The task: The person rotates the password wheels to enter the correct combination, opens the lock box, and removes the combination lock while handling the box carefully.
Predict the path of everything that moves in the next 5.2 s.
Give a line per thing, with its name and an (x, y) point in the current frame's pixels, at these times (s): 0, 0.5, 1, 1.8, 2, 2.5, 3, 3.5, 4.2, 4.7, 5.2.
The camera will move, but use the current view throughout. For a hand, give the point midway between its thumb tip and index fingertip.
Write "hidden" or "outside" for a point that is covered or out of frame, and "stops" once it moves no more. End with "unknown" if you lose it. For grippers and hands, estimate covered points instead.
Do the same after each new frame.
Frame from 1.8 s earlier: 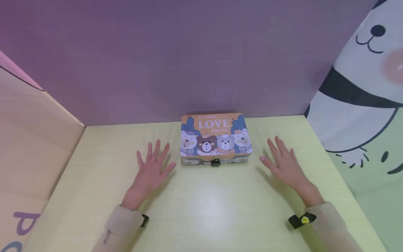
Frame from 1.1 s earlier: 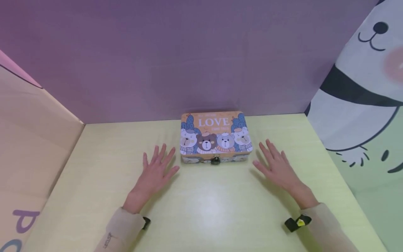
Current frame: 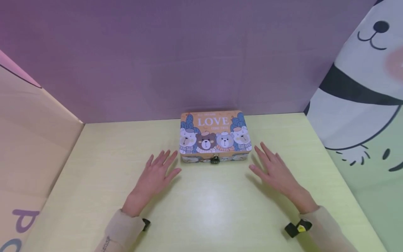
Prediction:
left hand: (179, 161) (179, 162) (180, 163) (184, 165) (186, 166) (192, 169) (195, 171) (197, 171) (201, 169) (205, 168) (208, 167)
right hand: (254, 156) (253, 160) (251, 163) (245, 166) (243, 167) (240, 168) (236, 169) (234, 169) (229, 169) (226, 168) (222, 168)

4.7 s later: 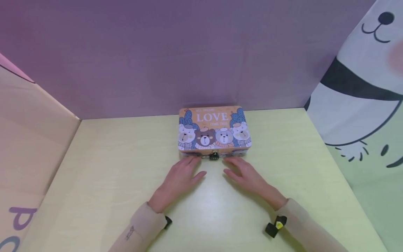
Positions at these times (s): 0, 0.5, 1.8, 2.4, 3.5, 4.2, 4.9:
left hand: (204, 165) (207, 164) (215, 163) stops

